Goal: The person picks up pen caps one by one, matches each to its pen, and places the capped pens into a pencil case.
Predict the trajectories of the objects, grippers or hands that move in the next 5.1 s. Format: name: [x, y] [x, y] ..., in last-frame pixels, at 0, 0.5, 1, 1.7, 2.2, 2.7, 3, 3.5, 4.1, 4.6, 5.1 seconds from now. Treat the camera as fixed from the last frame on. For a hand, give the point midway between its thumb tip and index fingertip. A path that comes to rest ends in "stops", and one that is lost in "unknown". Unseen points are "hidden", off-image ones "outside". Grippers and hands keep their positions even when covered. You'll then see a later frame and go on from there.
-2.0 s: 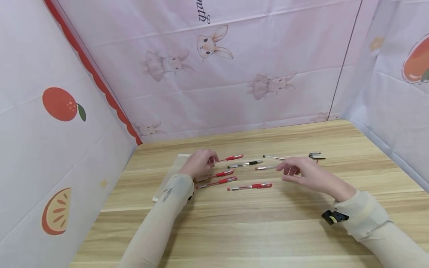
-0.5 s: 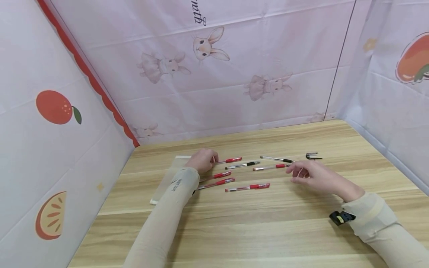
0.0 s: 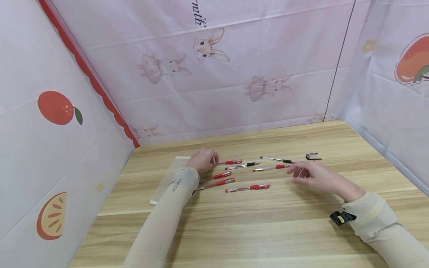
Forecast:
left hand: [212, 163] [215, 161] [224, 161] [238, 165] [248, 167] [254, 169] [255, 170] [257, 170] [259, 170] [259, 171] [255, 170]
right hand: [285, 177] [287, 175] [293, 173] [305, 167] [315, 165] [316, 165] [315, 166] [312, 169] [312, 169] [312, 169] [308, 169]

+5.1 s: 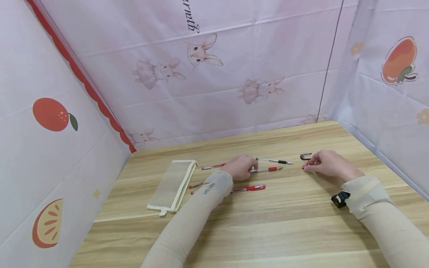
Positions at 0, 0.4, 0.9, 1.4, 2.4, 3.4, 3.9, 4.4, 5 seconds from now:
red gel pen: [264, 170] [258, 167] [244, 166] [237, 167] [227, 172] [233, 180] [236, 181] [239, 181] [241, 181]
red pen cap: [306, 165] [303, 166] [306, 161] [309, 165] [297, 168] [266, 174] [261, 177] stops
left hand: [251, 171] [244, 169] [232, 169] [224, 171] [215, 176] [218, 182] [221, 183] [223, 183] [225, 182]
right hand: [302, 169] [300, 167] [306, 166] [311, 169] [295, 171] [267, 177] [262, 179] [258, 180] [259, 179]

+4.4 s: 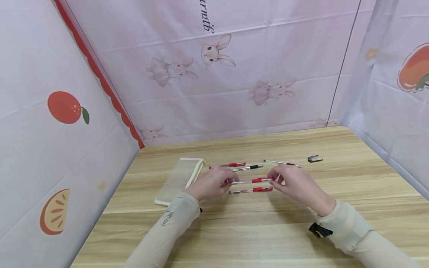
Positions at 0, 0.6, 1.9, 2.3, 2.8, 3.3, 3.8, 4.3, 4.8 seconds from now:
red gel pen: [248, 182] [250, 181] [258, 181] [262, 180] [265, 181] stops
red pen cap: [265, 179] [267, 179] [274, 179] [278, 179] [281, 180] stops
left hand: [232, 183] [234, 181] [241, 181] [245, 182] [248, 181] [248, 177] [235, 165] stops
right hand: [267, 181] [268, 180] [274, 179] [282, 177] [288, 176] [291, 174] [295, 173] [306, 166] [317, 162]

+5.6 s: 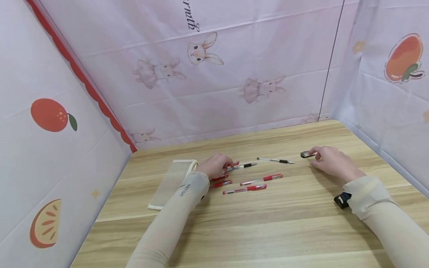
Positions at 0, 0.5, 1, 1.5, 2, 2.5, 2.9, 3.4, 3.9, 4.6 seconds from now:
black gel pen: [240, 167] [240, 167] [239, 166] [235, 165] [229, 165] [223, 171] [219, 173] [220, 175] [220, 177] [222, 180]
black pen cap: [308, 156] [308, 156] [308, 156] [307, 158] [310, 159] [313, 160] [317, 162] [309, 162] [296, 163] [277, 168]
left hand: [227, 169] [228, 169] [227, 169] [224, 168] [218, 168] [213, 173] [210, 176] [208, 178] [208, 179] [210, 182]
right hand: [306, 159] [303, 159] [301, 158] [301, 160] [307, 164] [314, 165] [316, 164] [306, 163] [292, 164] [276, 171]

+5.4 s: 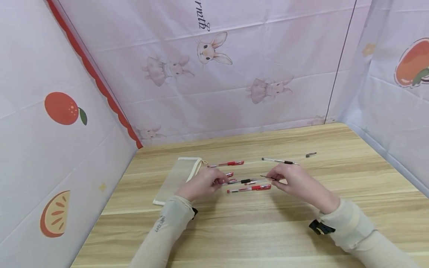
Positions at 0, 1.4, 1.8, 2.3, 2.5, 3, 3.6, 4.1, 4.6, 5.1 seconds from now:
black gel pen: [239, 182] [245, 186] [248, 184] [247, 184] [244, 180] [243, 175] [246, 176] [246, 177] [247, 178] [241, 171]
black pen cap: [269, 178] [264, 185] [266, 182] [265, 182] [262, 180] [260, 174] [263, 175] [264, 176] [264, 177] [259, 170]
left hand: [221, 183] [228, 186] [229, 184] [228, 182] [228, 179] [229, 176] [232, 178] [231, 178] [232, 179] [229, 174]
right hand: [267, 181] [259, 187] [261, 184] [261, 183] [258, 181] [257, 176] [259, 177] [259, 178] [259, 178] [254, 171]

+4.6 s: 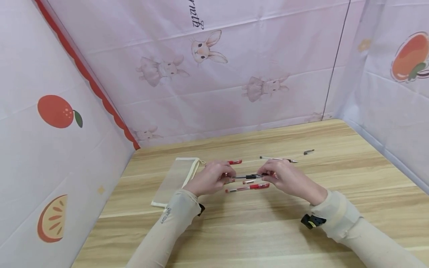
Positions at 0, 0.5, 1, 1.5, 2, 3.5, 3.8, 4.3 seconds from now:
black gel pen: [244, 177] [239, 171] [237, 174] [239, 175] [240, 175] [249, 168] [252, 169] [257, 170]
black pen cap: [261, 176] [256, 169] [254, 172] [256, 173] [257, 173] [264, 166] [268, 168] [272, 169]
left hand: [230, 179] [227, 174] [229, 178] [230, 179] [232, 179] [238, 171] [242, 170] [246, 171]
right hand: [257, 178] [251, 171] [251, 174] [253, 175] [254, 176] [275, 165] [283, 162] [292, 158]

